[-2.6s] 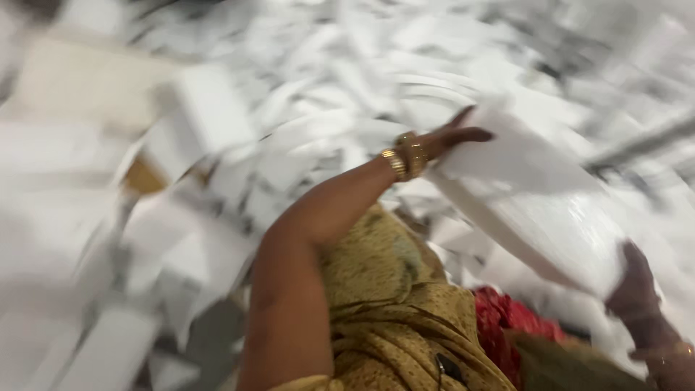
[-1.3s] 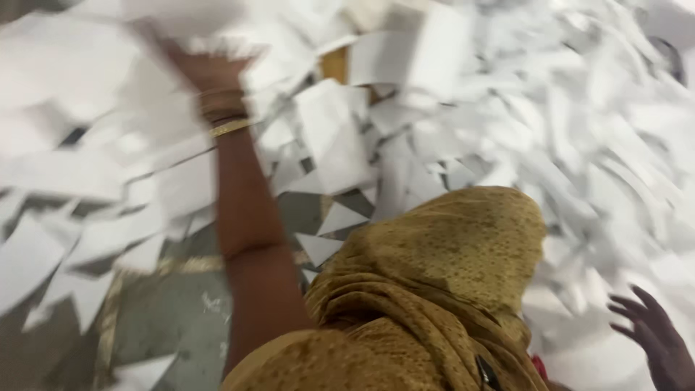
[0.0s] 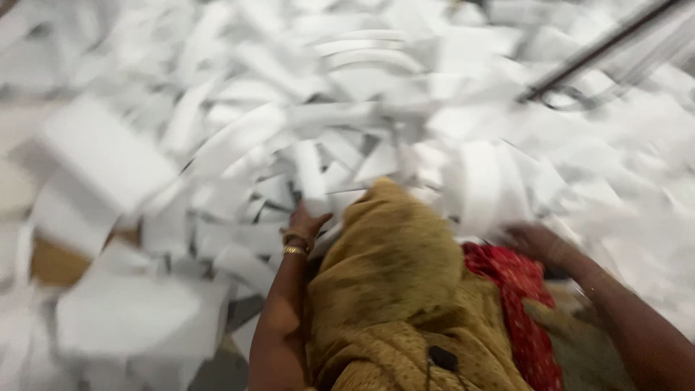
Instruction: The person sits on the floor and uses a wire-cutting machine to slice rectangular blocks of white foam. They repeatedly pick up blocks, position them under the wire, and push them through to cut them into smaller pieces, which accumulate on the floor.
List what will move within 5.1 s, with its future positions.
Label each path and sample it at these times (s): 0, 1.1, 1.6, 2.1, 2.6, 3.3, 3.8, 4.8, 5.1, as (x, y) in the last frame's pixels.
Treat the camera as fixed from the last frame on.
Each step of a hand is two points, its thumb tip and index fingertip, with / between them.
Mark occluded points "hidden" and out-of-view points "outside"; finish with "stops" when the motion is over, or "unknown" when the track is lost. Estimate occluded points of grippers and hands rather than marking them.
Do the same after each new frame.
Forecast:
small white foam square: hidden hidden hidden (407, 89) (407, 89) (407, 89) (394, 98) (360, 59) (339, 66)
small white foam square: hidden hidden (457, 45) (457, 45) (457, 45) (457, 45) (457, 45) (432, 65) (449, 39)
left hand: (333, 216)/(302, 199) (359, 218)/(349, 196) (350, 248)/(343, 228) (341, 230)/(333, 212) (341, 158)/(331, 141) (387, 109)/(369, 102) (387, 115)/(371, 119) (352, 76)/(339, 78) (330, 94)/(320, 91)
right hand: (500, 240)/(499, 227) (513, 191)/(546, 186) (414, 217)/(427, 191) (402, 242)/(395, 214) (432, 197)/(439, 162) (442, 87)/(476, 71) (424, 121)/(445, 91) (431, 71)/(444, 61) (454, 54)/(452, 57)

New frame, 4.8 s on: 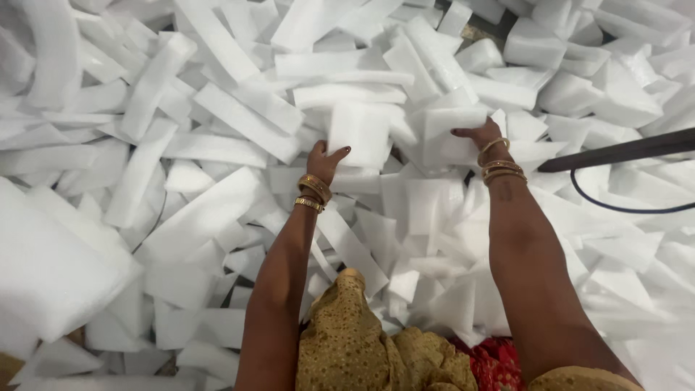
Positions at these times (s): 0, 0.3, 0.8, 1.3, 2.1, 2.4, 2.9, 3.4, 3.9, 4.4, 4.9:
small white foam square: (359, 135) (331, 147) (366, 209) (275, 250) outside outside (372, 373) outside (356, 383) (219, 347) hidden
small white foam square: (454, 136) (483, 119) (440, 193) (496, 261) (465, 359) (456, 346) outside outside outside (433, 390) outside
left hand: (349, 149)/(332, 141) (319, 173)/(307, 161) (345, 223)/(349, 217) (275, 269)/(278, 248) outside/(374, 337) outside/(371, 334) (367, 376)/(309, 313) outside/(319, 328) (358, 376)/(314, 313) (114, 328)/(109, 297) (239, 324)/(232, 306)
right hand: (451, 133)/(468, 115) (486, 126)/(481, 122) (451, 198)/(447, 195) (495, 260)/(518, 237) (456, 340)/(437, 325) (450, 330)/(438, 303) (518, 385)/(494, 337) (474, 363)/(461, 352) (455, 349)/(450, 336) (459, 352)/(440, 330) (452, 348)/(438, 341)

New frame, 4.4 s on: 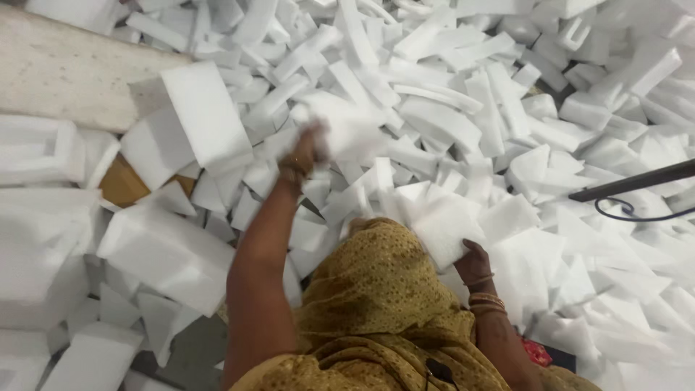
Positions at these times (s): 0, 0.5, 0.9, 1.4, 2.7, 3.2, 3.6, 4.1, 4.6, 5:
small white foam square: (447, 230) (446, 220) (458, 209) hidden hidden hidden hidden (509, 246) (574, 268) (545, 257)
small white foam piece: hidden hidden hidden hidden hidden hidden hidden hidden (390, 151) (481, 152)
left hand: (298, 101)/(278, 107) (329, 167)/(324, 162) (319, 283)/(298, 258) (337, 222)/(306, 230) (222, 348)/(190, 340) (291, 345)/(295, 327) (295, 297)/(297, 285) (333, 212)/(322, 215) (385, 169)/(366, 146) (469, 157)/(462, 122)
right hand: (466, 238)/(455, 229) (464, 229)/(454, 226) (466, 225)/(456, 224) (468, 232)/(457, 230) (469, 234)/(454, 232) (520, 253)/(502, 245) (514, 246)/(496, 240) (528, 262)/(510, 253) (585, 292)/(572, 285) (567, 282)/(554, 272)

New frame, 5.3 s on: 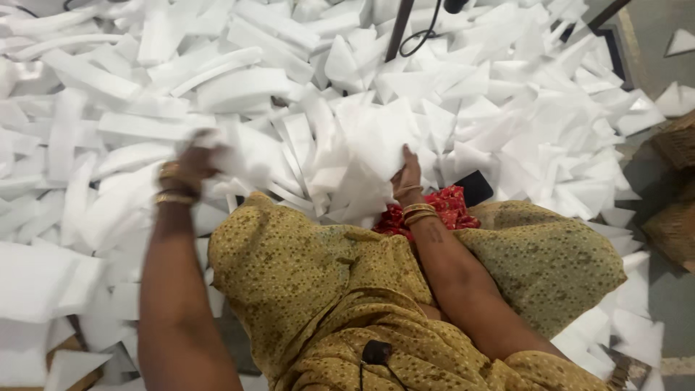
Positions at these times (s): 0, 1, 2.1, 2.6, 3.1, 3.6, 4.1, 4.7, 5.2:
small white foam square: (383, 139) (328, 191) hidden hidden hidden hidden hidden hidden hidden
left hand: (212, 160)/(210, 141) (313, 123)/(304, 102) (196, 118)/(188, 106) (148, 58)/(145, 53) outside outside outside outside outside/(123, 4)
right hand: (404, 145)/(408, 147) (346, 178)/(358, 163) (297, 119)/(298, 99) (215, 92)/(224, 59) (232, 96)/(236, 66) (239, 107)/(244, 78) (244, 107)/(252, 81) (243, 103)/(252, 77) (244, 100)/(254, 74)

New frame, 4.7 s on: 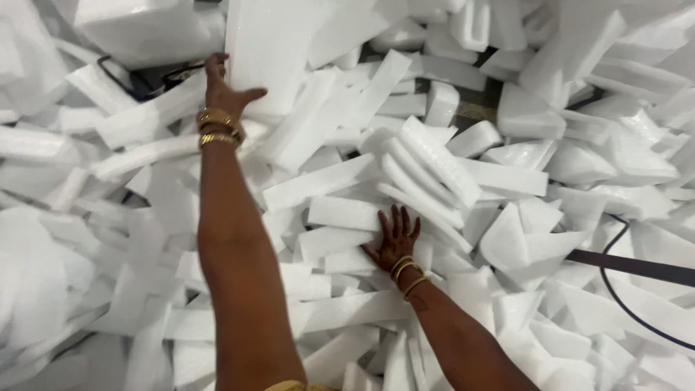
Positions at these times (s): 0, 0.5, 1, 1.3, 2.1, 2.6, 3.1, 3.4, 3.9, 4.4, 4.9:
small white foam square: hidden hidden hidden hidden hidden hidden outside (577, 363) outside outside outside
long rectangular white foam block: (266, 54) (254, 35) (237, 43) (231, 54) (361, 141) (429, 272) outside outside outside outside outside
left hand: (267, 94)/(222, 54) (257, 77)/(231, 85) (252, 31)/(230, 58) (229, 50)/(241, 64) (314, 186)/(311, 174) (339, 278)/(348, 276) outside outside outside outside outside
right hand: (363, 246)/(382, 212) (365, 241)/(384, 208) (368, 240)/(388, 207) (367, 241)/(388, 207) (376, 233)/(403, 200) (407, 385)/(413, 362) outside (598, 386)/(626, 374) outside outside outside

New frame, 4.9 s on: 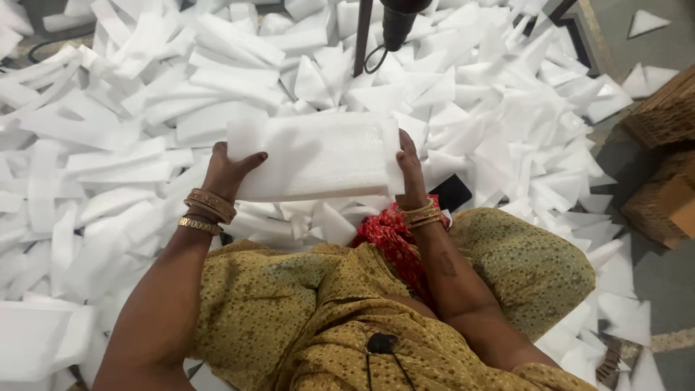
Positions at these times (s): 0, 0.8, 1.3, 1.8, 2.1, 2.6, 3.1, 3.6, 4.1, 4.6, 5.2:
small white foam square: (392, 155) (398, 156) (403, 157) (397, 104) (395, 89) (397, 138) (385, 157) (364, 157) hidden hidden hidden
long rectangular white foam block: (312, 156) (318, 161) (324, 162) (309, 121) (305, 110) (311, 145) (303, 166) (281, 173) (279, 141) (335, 182) (373, 207)
left hand: (264, 154)/(246, 145) (273, 158)/(243, 128) (276, 157)/(255, 126) (254, 126)/(228, 100) (248, 119)/(220, 93) (262, 142)/(240, 115) (255, 161)/(230, 133) (231, 170)/(204, 143) (213, 157)/(208, 151) (230, 144)/(200, 125) (294, 149)/(308, 125)
right hand: (398, 152)/(396, 127) (401, 140)/(393, 127) (405, 131)/(398, 118) (401, 80)/(396, 60) (400, 57)/(394, 38) (405, 110)/(391, 92) (387, 128)/(374, 108) (372, 135)/(368, 111) (325, 181)/(310, 172) (380, 171)/(367, 167) (421, 152)/(405, 153)

